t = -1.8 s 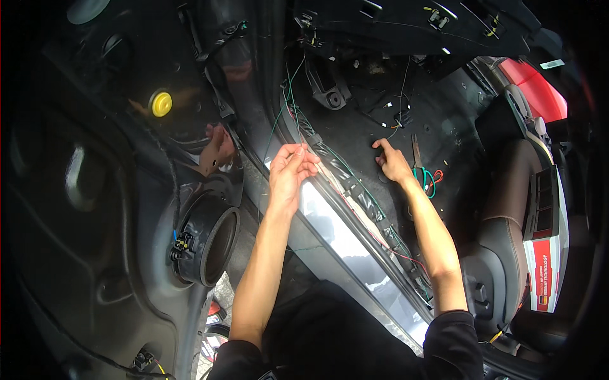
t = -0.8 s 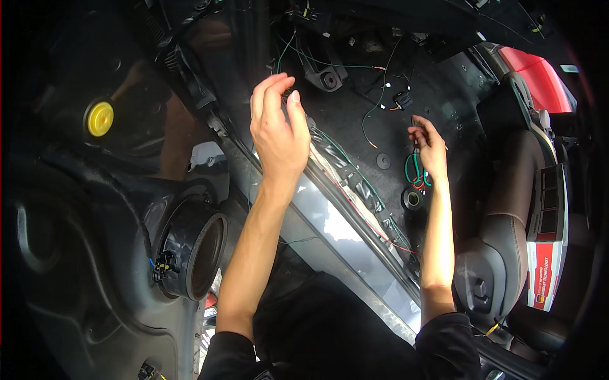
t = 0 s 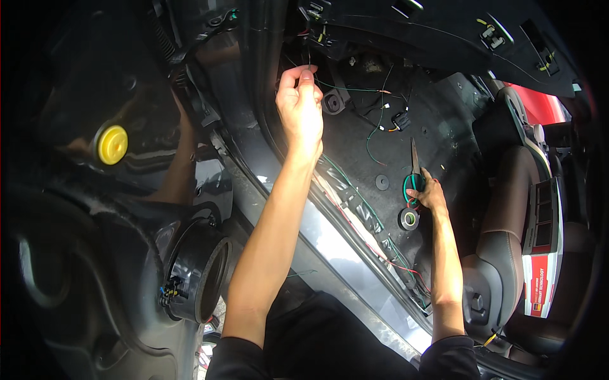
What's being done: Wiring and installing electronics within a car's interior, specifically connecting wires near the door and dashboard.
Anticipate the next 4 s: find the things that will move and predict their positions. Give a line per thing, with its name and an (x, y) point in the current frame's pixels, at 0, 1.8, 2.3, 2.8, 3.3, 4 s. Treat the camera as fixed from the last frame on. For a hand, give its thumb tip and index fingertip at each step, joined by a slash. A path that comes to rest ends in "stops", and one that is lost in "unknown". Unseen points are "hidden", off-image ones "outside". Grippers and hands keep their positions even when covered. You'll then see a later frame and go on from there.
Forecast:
teal-handled scissors: (415, 175) (370, 80) (384, 89) (369, 90) (379, 90) (385, 92)
left hand: (304, 71)/(313, 69) (302, 80)/(311, 80) (308, 80)/(312, 77) (314, 81)/(313, 84) (304, 80)/(315, 80) (306, 79)/(320, 85)
right hand: (408, 194)/(424, 169) (366, 116)/(362, 82) (385, 119)/(387, 89) (365, 114)/(363, 91) (370, 110)/(361, 95) (381, 110)/(377, 93)

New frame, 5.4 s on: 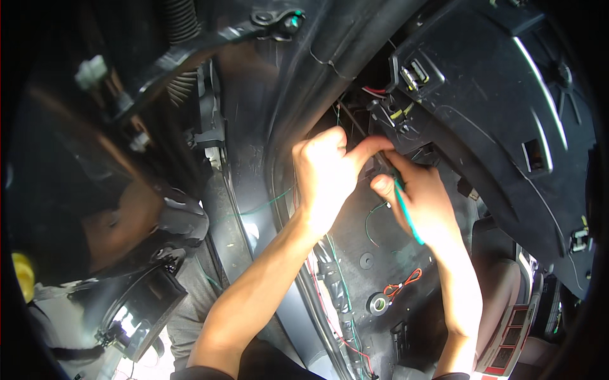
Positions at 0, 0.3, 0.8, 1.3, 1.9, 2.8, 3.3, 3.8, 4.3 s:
teal-handled scissors: (390, 174) (411, 188) (413, 188) (411, 193) (385, 196) (380, 265) (382, 241) (368, 203) (363, 194)
green wire with stripped middle section: (338, 119) (338, 127) (340, 125) (342, 127) (325, 129) (338, 97) (349, 103) (360, 110) (373, 117)
left hand: (380, 144)/(332, 165) (368, 156)/(320, 174) (369, 153)/(321, 173) (365, 153)/(323, 176) (346, 155)/(309, 178) (349, 132)/(337, 100) (374, 128)/(376, 129) (377, 127)/(382, 124) (373, 126)/(373, 117)
right hand: (368, 183)/(385, 151) (407, 209)/(403, 169) (394, 210)/(400, 167) (388, 213)/(403, 170) (363, 213)/(377, 177) (364, 287)/(381, 240) (343, 249)/(399, 204) (334, 203)/(390, 172) (335, 198)/(389, 165)

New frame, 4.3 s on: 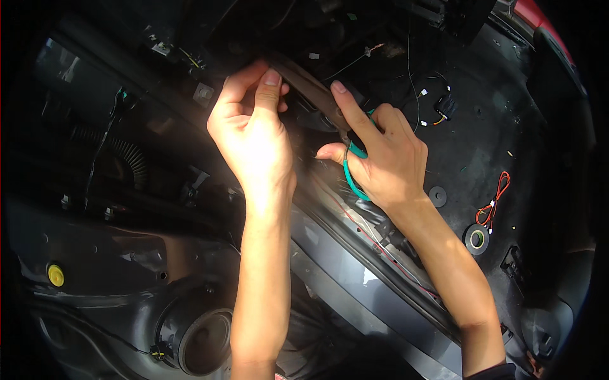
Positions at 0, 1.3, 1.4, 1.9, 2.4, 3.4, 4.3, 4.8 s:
teal-handled scissors: (344, 131) (321, 135) (321, 136) (317, 144) (319, 147) (315, 149) (329, 144) (407, 154)
green wire with stripped middle section: (269, 65) hidden hidden hidden (268, 76) (265, 80) (264, 70) (254, 89)
left hand: (275, 70)/(273, 63) (264, 93)/(255, 95) (262, 96)/(254, 97) (256, 94)/(252, 103) (255, 99)/(252, 103) (252, 101)/(252, 110) (253, 101)/(241, 96) (231, 70)/(241, 66)
right hand: (325, 155)/(339, 84) (305, 180)/(307, 94) (308, 179)/(309, 91) (307, 176)/(308, 94) (318, 161)/(305, 100) (315, 167)/(300, 106) (309, 179)/(312, 102) (361, 188)/(373, 123)

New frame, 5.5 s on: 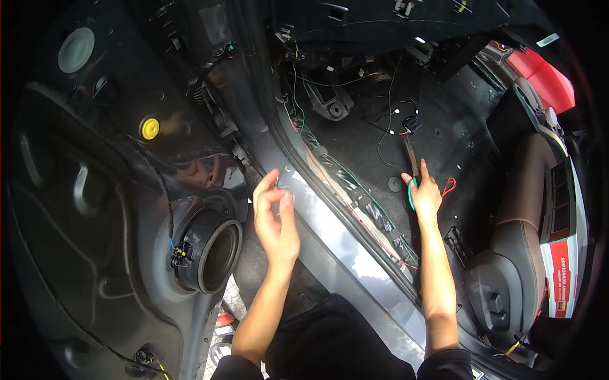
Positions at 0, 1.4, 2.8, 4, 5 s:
long thin green wire: (383, 138) (379, 144) (372, 118) (373, 91) (372, 91)
short green wire with twisted copper end: (344, 84) (341, 82) (280, 94) (291, 105) (292, 110)
left hand: (288, 197)/(287, 197) (299, 67)/(302, 66) (294, 119)/(296, 118) (319, 115)/(323, 111) (304, 119)/(315, 120)
right hand: (404, 177)/(424, 161) (398, 148)/(402, 145) (368, 142)/(364, 140) (329, 110)/(324, 102) (322, 121)/(325, 117)

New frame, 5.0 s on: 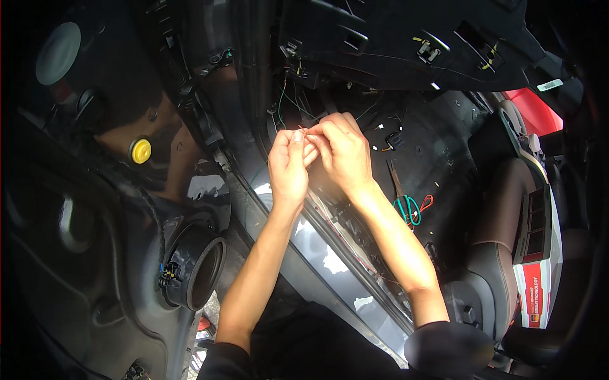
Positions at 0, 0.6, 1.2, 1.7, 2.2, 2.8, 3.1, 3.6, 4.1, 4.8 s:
long thin green wire: (365, 110) (361, 106) (360, 109) (361, 110) (367, 108) (361, 106) (362, 108) (355, 102) (356, 111) (350, 104)
short green wire with twisted copper end: (283, 122) (283, 116) (297, 130) (301, 128) (303, 130) (305, 137) (306, 138) (305, 144) (308, 147) (301, 156)
left hand: (296, 134)/(306, 135) (296, 136)/(296, 131) (288, 130)/(297, 128) (298, 135)/(296, 127) (298, 131)/(298, 131) (300, 136)/(304, 148) (294, 148)/(281, 127) (300, 143)/(304, 154) (314, 157)/(305, 150) (309, 164)/(292, 145)
right hand: (313, 138)/(317, 134) (307, 139)/(310, 134) (313, 134)/(314, 128) (314, 125)/(313, 128) (311, 135)/(314, 128) (319, 147)/(315, 140) (316, 135)/(317, 132) (322, 145)/(317, 142) (320, 148)/(317, 144) (315, 153)/(312, 150)

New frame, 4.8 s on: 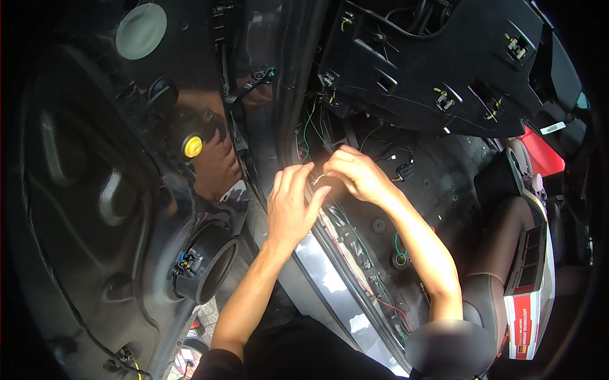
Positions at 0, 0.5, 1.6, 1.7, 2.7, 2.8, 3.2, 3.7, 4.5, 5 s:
long thin green wire: (369, 136) (329, 173) (331, 104) (331, 104) (337, 115) (337, 115) (337, 114) (343, 110) (334, 107) (339, 104)
short green wire with twisted copper end: (319, 178) (324, 176) (321, 105) (322, 105) (334, 114) (334, 114) (334, 111) (340, 108) (332, 106) (335, 105)
green wire with stripped middle section: (308, 122) (308, 122) (326, 112) (326, 112) hidden hidden hidden hidden (321, 121) (322, 124)
left hand: (325, 186)/(312, 167) (312, 175)/(324, 192) (324, 112)/(323, 107) (325, 112)/(323, 107) (331, 116)/(329, 116) (332, 117)/(329, 116) (331, 111)/(334, 109) (333, 112)/(339, 112) (331, 111)/(332, 110) (335, 113)/(329, 110)
right hand: (332, 177)/(330, 173) (333, 171)/(335, 166) (337, 113)/(339, 118) (338, 114)/(339, 119) (338, 119)/(339, 119) (336, 121)/(339, 120) (338, 119)/(344, 116) (344, 110)/(348, 107) (344, 108)/(345, 106) (352, 107)/(349, 108)

